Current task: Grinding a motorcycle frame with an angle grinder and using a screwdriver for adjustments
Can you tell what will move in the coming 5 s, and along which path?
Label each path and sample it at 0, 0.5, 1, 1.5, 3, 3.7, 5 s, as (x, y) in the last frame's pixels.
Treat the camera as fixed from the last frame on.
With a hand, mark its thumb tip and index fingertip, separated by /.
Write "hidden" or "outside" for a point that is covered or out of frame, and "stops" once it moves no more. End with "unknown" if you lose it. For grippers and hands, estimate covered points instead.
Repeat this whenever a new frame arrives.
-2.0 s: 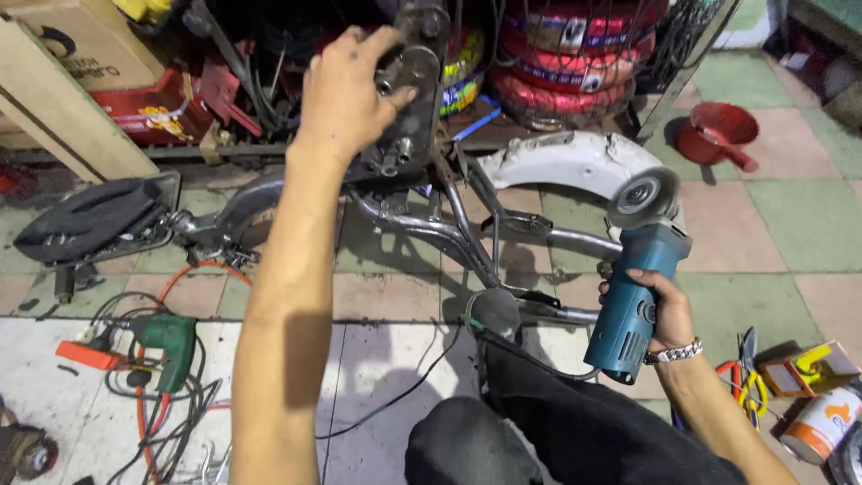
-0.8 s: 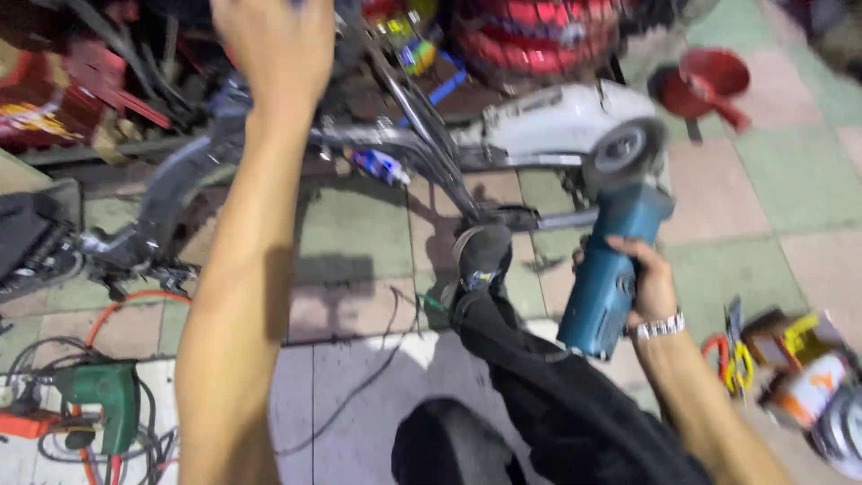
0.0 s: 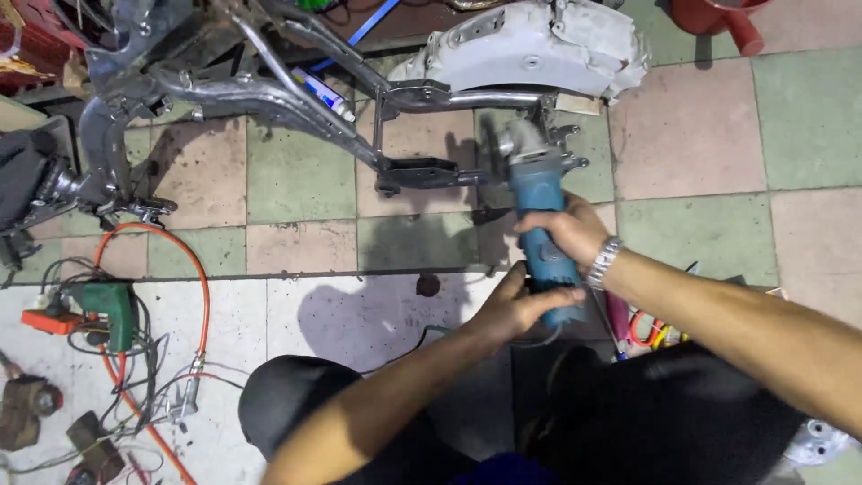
teal angle grinder: (541, 218) (518, 202) (502, 201) (494, 207) (481, 219) (488, 215) (469, 250)
left hand: (588, 288)/(560, 268) (565, 256)/(530, 242) (545, 249)/(507, 237) (526, 265)/(488, 252) (494, 292)/(469, 277) (512, 282)/(478, 268) (485, 324)/(452, 308)
right hand: (509, 229)/(530, 205) (488, 212)/(499, 204) (481, 204)/(492, 198) (474, 213)/(488, 211) (475, 216)/(492, 217) (475, 214)/(491, 218) (472, 246)/(489, 236)

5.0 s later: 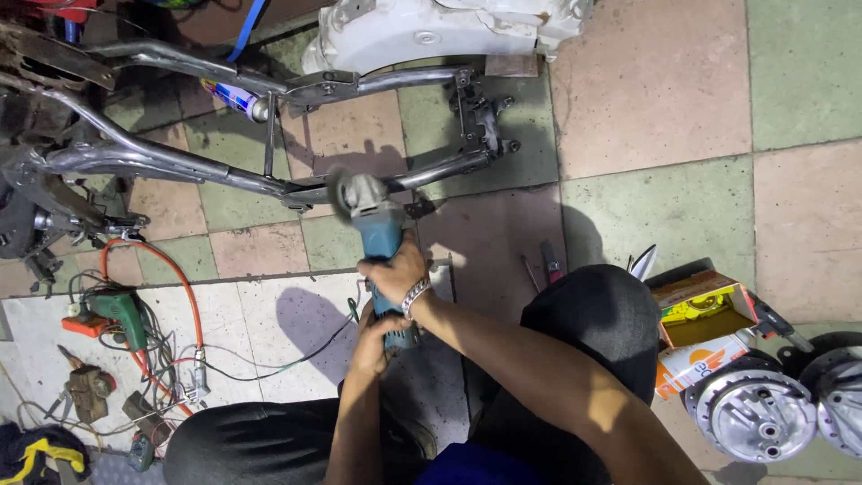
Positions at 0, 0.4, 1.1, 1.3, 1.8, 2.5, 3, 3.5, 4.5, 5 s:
teal angle grinder: (381, 253) (383, 250) (462, 224) (460, 216) (364, 251) (310, 295) (304, 296) stops
left hand: (409, 321)/(390, 300) (415, 323)/(400, 301) (484, 303)/(468, 267) (480, 305)/(470, 269) (407, 331)/(403, 287) (340, 347)/(341, 311) (336, 350)/(332, 310) (327, 355)/(326, 315) (324, 355)/(327, 320) (326, 356)/(329, 324)
right hand: (354, 268)/(387, 245) (359, 264)/(391, 240) (430, 234)/(465, 218) (431, 234)/(467, 216) (319, 272)/(354, 242) (300, 311)/(316, 294) (295, 312)/(310, 292) (297, 311)/(312, 289) stops

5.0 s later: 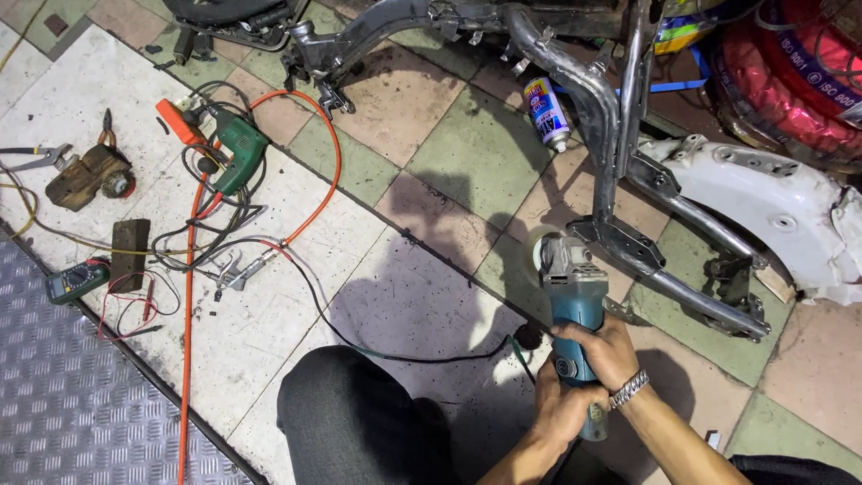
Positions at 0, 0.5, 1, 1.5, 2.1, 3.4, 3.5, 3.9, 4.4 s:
teal angle grinder: (575, 319) (559, 316) (557, 317) (523, 303) (492, 201) (492, 175) (492, 174) (494, 173) (501, 174)
left hand: (604, 402)/(594, 369) (590, 396)/(579, 355) (591, 395)/(576, 353) (551, 389)/(550, 353) (519, 295)/(507, 272) (494, 261)/(498, 231) (495, 259)/(499, 229) (498, 257)/(501, 225) (501, 249)/(504, 215)
right hand: (555, 331)/(563, 325) (537, 326)/(548, 314) (537, 326)/(541, 318) (499, 320)/(517, 302) (459, 210)/(494, 198) (463, 156)/(505, 163) (465, 152)/(507, 162) (467, 160)/(510, 166) (474, 165)/(511, 170)

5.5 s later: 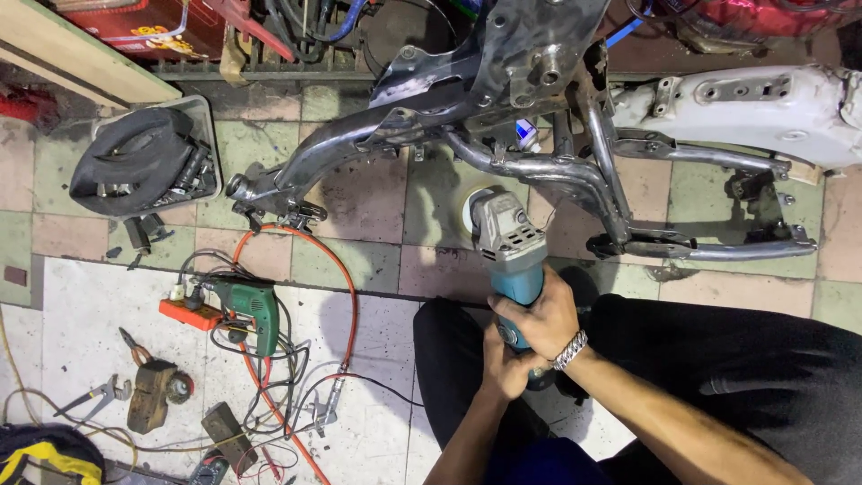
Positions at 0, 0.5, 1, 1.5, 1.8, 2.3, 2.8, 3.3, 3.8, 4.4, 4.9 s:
teal angle grinder: (516, 283) (523, 286) (516, 287) (518, 286) (527, 286) (532, 292) (527, 293) (501, 280) (468, 224) (465, 218) (468, 205)
left hand: (556, 364)/(541, 323) (552, 365)/(551, 345) (544, 362)/(541, 326) (546, 360)/(538, 314) (550, 365)/(553, 338) (556, 382)/(557, 368) (550, 377)/(551, 347) (542, 368)/(527, 328) (503, 307)/(491, 272) (500, 295)/(464, 255) (505, 291)/(472, 245)
right hand: (495, 303)/(521, 276) (500, 302)/(526, 281) (493, 303)/(519, 282) (492, 302)/(518, 279) (502, 300)/(526, 278) (506, 306)/(532, 285) (500, 311)/(524, 286) (475, 302)/(503, 271) (449, 250)/(479, 218) (456, 248)/(486, 215) (451, 235)/(483, 206)

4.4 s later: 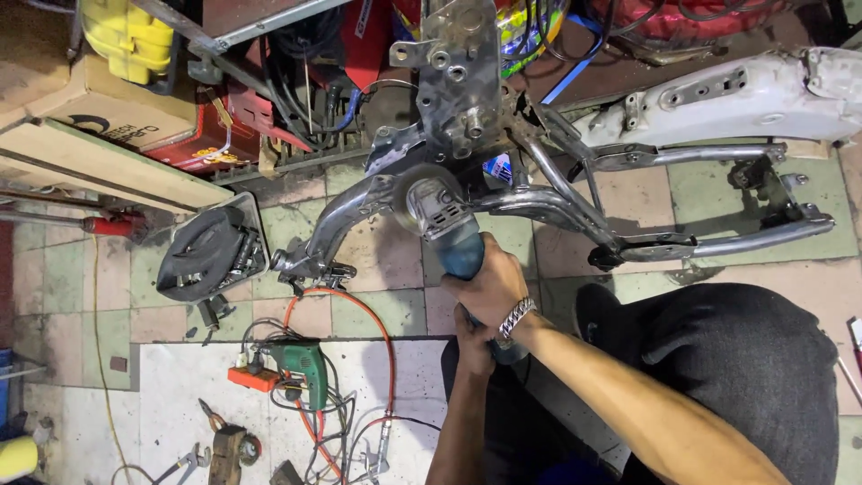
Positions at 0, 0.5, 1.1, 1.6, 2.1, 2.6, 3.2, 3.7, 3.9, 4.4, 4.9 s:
teal angle grinder: (458, 253) (453, 242) (435, 230) (420, 223) (421, 222) (423, 219) (418, 226) (411, 223) (410, 218) stops
left hand: (507, 319)/(473, 288) (505, 314)/(471, 276) (454, 315)/(438, 274) (430, 309)/(420, 268) (418, 301)/(414, 270) (421, 299)/(411, 268) (423, 304)/(413, 272) (404, 302)/(397, 256) (404, 298)/(396, 241) (399, 298)/(388, 240) (402, 298)/(394, 243)
right hand: (444, 280)/(469, 247) (436, 270)/(462, 240) (411, 258)/(437, 230) (389, 252)/(420, 228) (388, 247)/(417, 225) (381, 247)/(407, 221) (383, 254)/(406, 224) (379, 251)/(399, 222) (382, 246)/(400, 215) (380, 252)/(396, 219) (379, 244)/(396, 218)

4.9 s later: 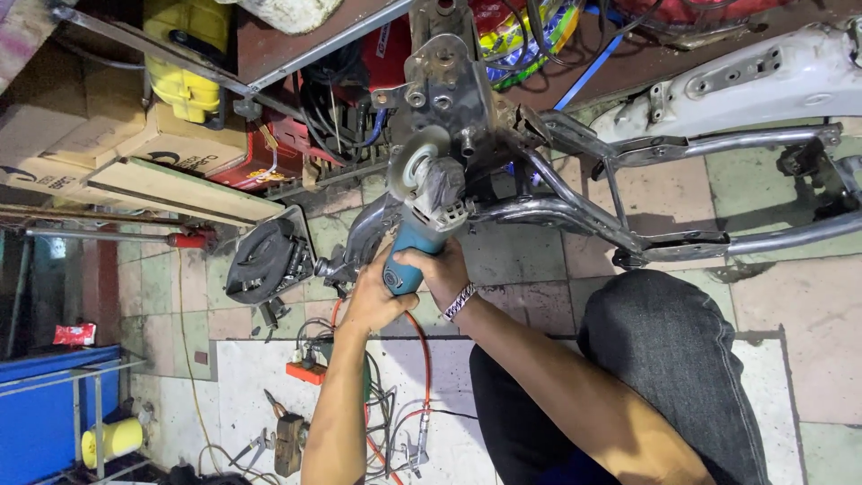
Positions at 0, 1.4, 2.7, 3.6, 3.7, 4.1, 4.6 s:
teal angle grinder: (419, 226) (423, 224) (678, 437) (791, 409) (781, 398) (770, 367) (777, 356)
left hand: (418, 301)/(410, 251) (419, 299)/(410, 252) outside/(627, 479) outside/(736, 438) (772, 474)/(729, 425) (765, 437)/(725, 397) (764, 426)/(728, 384)
right hand: (393, 253)/(409, 228) (393, 250)/(409, 223) (643, 413)/(656, 384) (779, 427)/(776, 403) (772, 414)/(770, 393) (827, 412)/(833, 405) outside

